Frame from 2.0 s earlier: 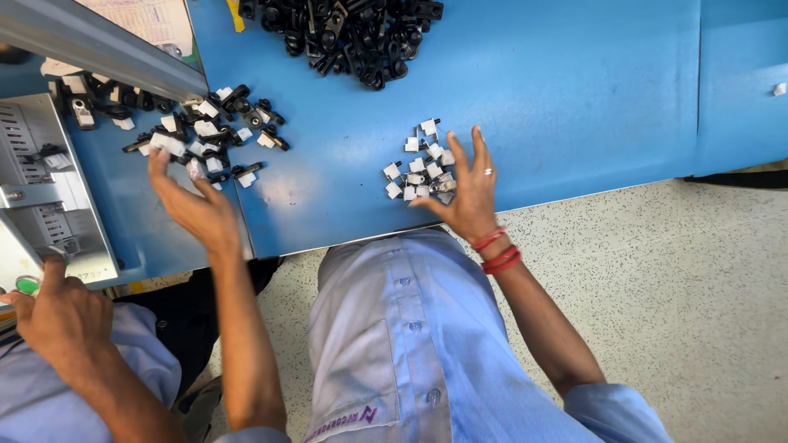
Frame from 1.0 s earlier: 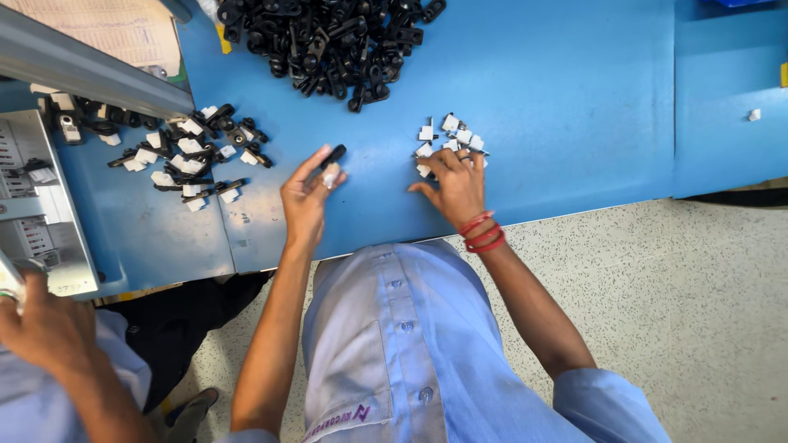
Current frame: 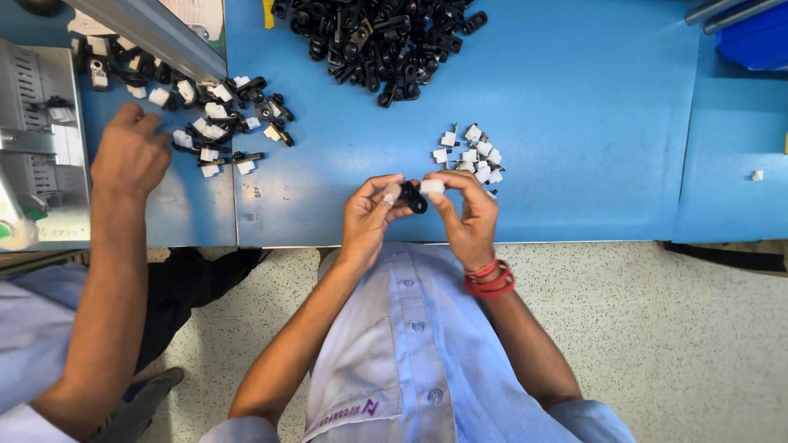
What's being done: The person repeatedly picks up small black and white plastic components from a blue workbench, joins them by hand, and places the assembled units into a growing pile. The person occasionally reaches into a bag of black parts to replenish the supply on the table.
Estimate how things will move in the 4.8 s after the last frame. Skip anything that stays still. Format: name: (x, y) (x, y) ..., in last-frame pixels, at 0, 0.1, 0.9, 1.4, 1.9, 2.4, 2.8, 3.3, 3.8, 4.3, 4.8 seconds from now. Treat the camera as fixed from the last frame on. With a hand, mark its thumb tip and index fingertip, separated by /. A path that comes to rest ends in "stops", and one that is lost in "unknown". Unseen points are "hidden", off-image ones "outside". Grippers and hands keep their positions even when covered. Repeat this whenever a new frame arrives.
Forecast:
black plastic housing: (414, 197) (414, 201) (420, 232) (431, 206) (440, 215) (439, 214) (417, 211) (428, 210) (439, 200) (443, 199) (234, 124)
white block with metal tab: (432, 187) (422, 195) (426, 223) (437, 218) (446, 225) (458, 223) (426, 227) (435, 229) (437, 217) (443, 213) (239, 117)
left hand: (394, 188)/(401, 179) (395, 188)/(408, 180) (399, 230)/(400, 219) (412, 222)/(418, 227) (402, 235)/(419, 219) (412, 214)/(420, 208) (408, 208)/(413, 207) (422, 212)/(429, 201) (416, 206)/(424, 184) (405, 214)/(417, 183) (240, 138)/(223, 103)
right hand: (429, 193)/(431, 175) (427, 201)/(426, 186) (429, 229)/(423, 207) (427, 230)/(447, 208) (429, 237)/(464, 222) (429, 228)/(464, 209) (414, 246)/(426, 214) (411, 251)/(438, 214) (412, 236)/(450, 205) (416, 220)/(451, 197) (465, 169)/(450, 136)

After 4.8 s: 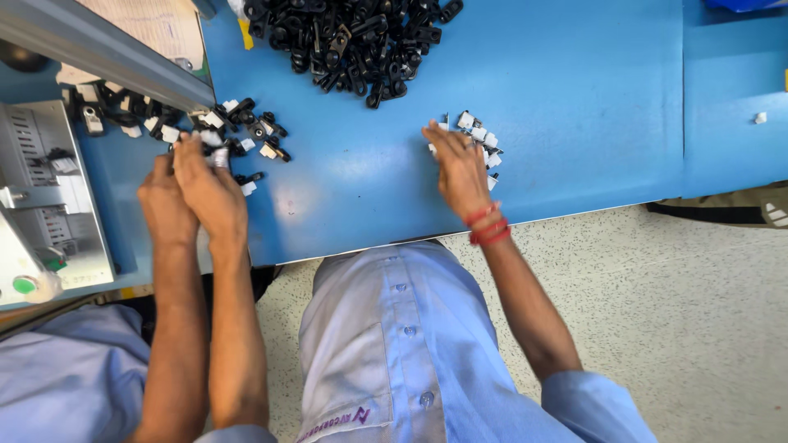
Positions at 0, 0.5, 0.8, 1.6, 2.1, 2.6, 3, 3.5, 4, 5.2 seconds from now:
black plastic housing: hidden (366, 100) (365, 103) (387, 215) (393, 212) (405, 214) (406, 209) (383, 211) (330, 223) (339, 222)
white block with metal tab: hidden (428, 156) (420, 158) (410, 211) (397, 205) (413, 222) (416, 213) (397, 216) (346, 235) (349, 238)
left hand: (215, 158)/(192, 126) (352, 121)/(354, 107) (362, 116)/(364, 95) (383, 201)/(403, 207) (380, 221)/(377, 213) (397, 226)/(404, 223) (380, 226)/(387, 212) (364, 224)/(373, 220) (315, 222)/(327, 222) (325, 240)/(323, 210)
right hand: (444, 162)/(425, 130) (438, 158)/(427, 146) (416, 165)/(419, 150) (415, 209)/(408, 199) (399, 211)/(392, 193) (403, 232)/(423, 211) (406, 221)/(425, 202) (375, 224)/(394, 202) (328, 255)/(347, 226) (337, 270)/(335, 220)

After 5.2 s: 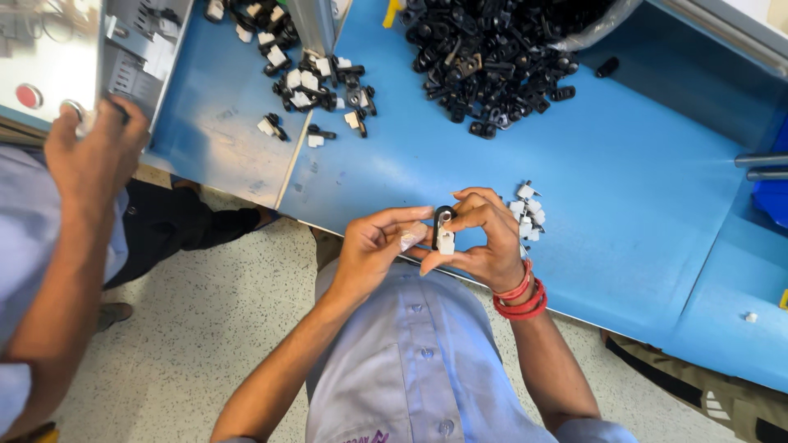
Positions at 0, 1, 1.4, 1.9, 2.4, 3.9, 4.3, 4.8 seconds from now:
pile of black and white assembled units: (314, 92) (326, 98) (309, 100) (238, 94) (261, 51) (263, 63) stops
heap of black plastic housings: (486, 62) (486, 62) (486, 62) (486, 62) (486, 62) (475, 110) (464, 131) (462, 117)
black plastic housing: hidden hidden hidden hidden hidden hidden (326, 106) (296, 95)
left hand: (418, 232)/(428, 206) (317, 154)/(248, 100) (331, 147)/(260, 90) (284, 130)/(200, 91) (326, 115)/(286, 74) (445, 82)/(440, 51) (446, 104)/(447, 81) (297, 111)/(285, 85)
right hand: (425, 265)/(452, 222) (359, 148)/(361, 52) (332, 136)/(319, 59) (294, 124)/(294, 74) (472, 175)/(475, 159) (516, 121)/(538, 105) (514, 127)/(520, 110) (563, 143)/(580, 133)

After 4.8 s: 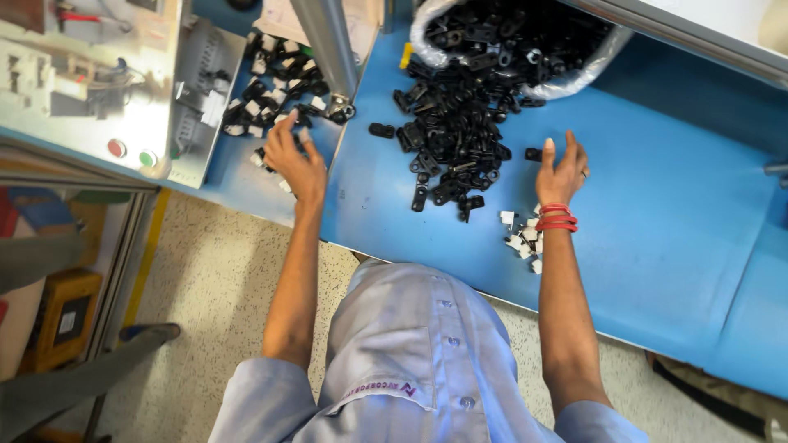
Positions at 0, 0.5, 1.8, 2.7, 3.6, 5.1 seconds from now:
black plastic housing: (303, 121) hidden (369, 113) (346, 115) (462, 193) (489, 225)
white block with metal tab: hidden hidden (520, 200) (513, 206) (482, 196) (493, 232)
left hand: (305, 134)/(293, 113) (304, 146)/(284, 129) (368, 120)/(355, 120) (351, 129)/(340, 124) (452, 203)/(459, 180) (479, 226)/(478, 230)
right hand: (548, 141)/(564, 130) (503, 139)/(511, 122) (527, 195)/(518, 190) (511, 204)/(506, 196) (483, 204)/(489, 186) (485, 232)/(510, 223)

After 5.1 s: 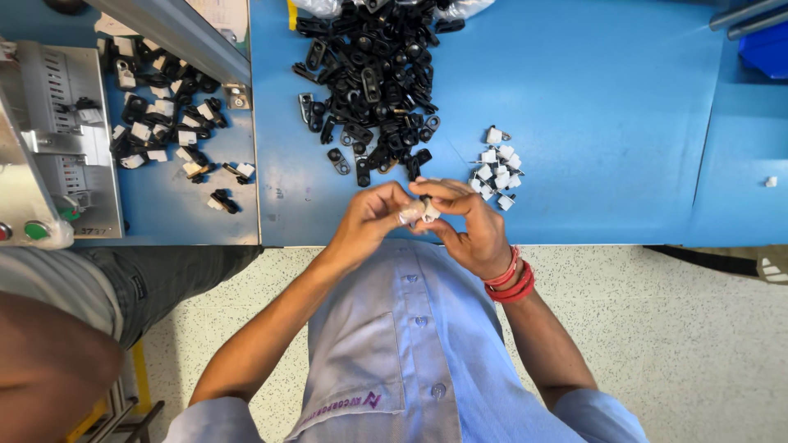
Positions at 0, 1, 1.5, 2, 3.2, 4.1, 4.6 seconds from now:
black plastic housing: (425, 204) (418, 206) (444, 207) (442, 221) (426, 200) (222, 110) (222, 110)
white block with metal tab: (430, 213) (437, 217) (453, 225) (451, 234) (440, 197) (212, 107) (212, 107)
black plastic housing: (339, 161) (339, 161) (339, 161) (339, 161) (339, 161) (332, 157) (396, 195)
white block with metal tab: (495, 135) (495, 135) (495, 135) (495, 135) (495, 135) (479, 127) (411, 181)
left hand: (416, 207)/(417, 211) (398, 180)/(400, 192) (427, 204)/(431, 199) (427, 207)/(429, 210) (412, 196)/(423, 180) (326, 154)/(309, 150) (382, 199)/(381, 179)
right hand: (419, 219)/(440, 203) (420, 235)/(431, 207) (427, 248)/(442, 215) (430, 259)/(447, 225) (430, 213)/(433, 185) (472, 132)/(484, 115) (420, 192)/(415, 160)

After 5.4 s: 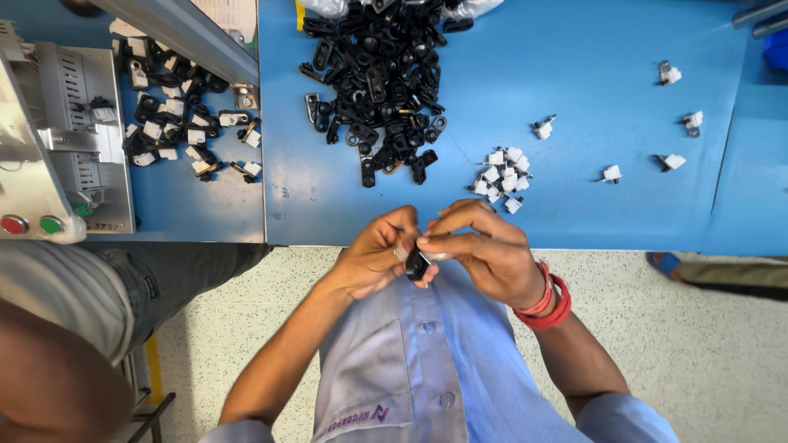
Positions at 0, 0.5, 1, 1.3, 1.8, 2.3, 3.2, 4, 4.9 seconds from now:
black plastic housing: (416, 262) (434, 212) (433, 212) (425, 210) (436, 197) (421, 211) (419, 206) (322, 152) hidden
white block with metal tab: (433, 252) (441, 209) (441, 222) (437, 222) (450, 214) (432, 225) (430, 226) (325, 138) hidden
white block with metal tab: (544, 129) (544, 129) (544, 129) (544, 129) (544, 129) (544, 129) (544, 129) (544, 129) (410, 175)
left hand: (409, 239)/(412, 242) (421, 215)/(414, 191) (417, 226)/(421, 221) (416, 225)/(421, 218) (417, 209)/(418, 206) (409, 197)/(412, 202) (393, 207)/(411, 192) (310, 170)/(298, 145) (370, 182)/(360, 154)
right hand: (438, 252)/(428, 243) (440, 232)/(444, 186) (426, 231)/(451, 214) (418, 233)/(446, 214) (442, 211)/(451, 200) (414, 244)/(430, 210) (415, 246)/(434, 211) (450, 183)/(455, 152) (416, 183)/(416, 167)

